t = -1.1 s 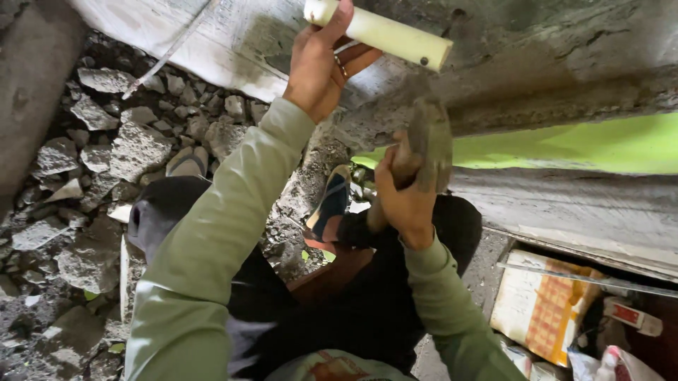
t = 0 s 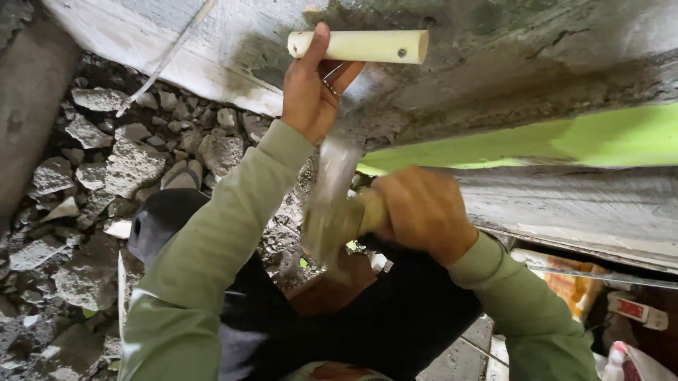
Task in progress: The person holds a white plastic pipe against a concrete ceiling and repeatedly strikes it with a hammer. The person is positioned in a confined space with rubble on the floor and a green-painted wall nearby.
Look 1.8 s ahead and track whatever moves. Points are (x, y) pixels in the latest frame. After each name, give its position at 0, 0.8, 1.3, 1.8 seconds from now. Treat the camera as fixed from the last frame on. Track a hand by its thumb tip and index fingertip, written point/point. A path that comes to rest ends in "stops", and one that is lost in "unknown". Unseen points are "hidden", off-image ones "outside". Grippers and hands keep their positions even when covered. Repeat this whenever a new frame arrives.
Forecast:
claw hammer with wooden handle: (341, 215) (356, 185) (367, 178) (364, 234)
right hand: (368, 200)/(380, 187) (377, 192)/(392, 173) (383, 198)/(402, 163) (381, 217)/(401, 197)

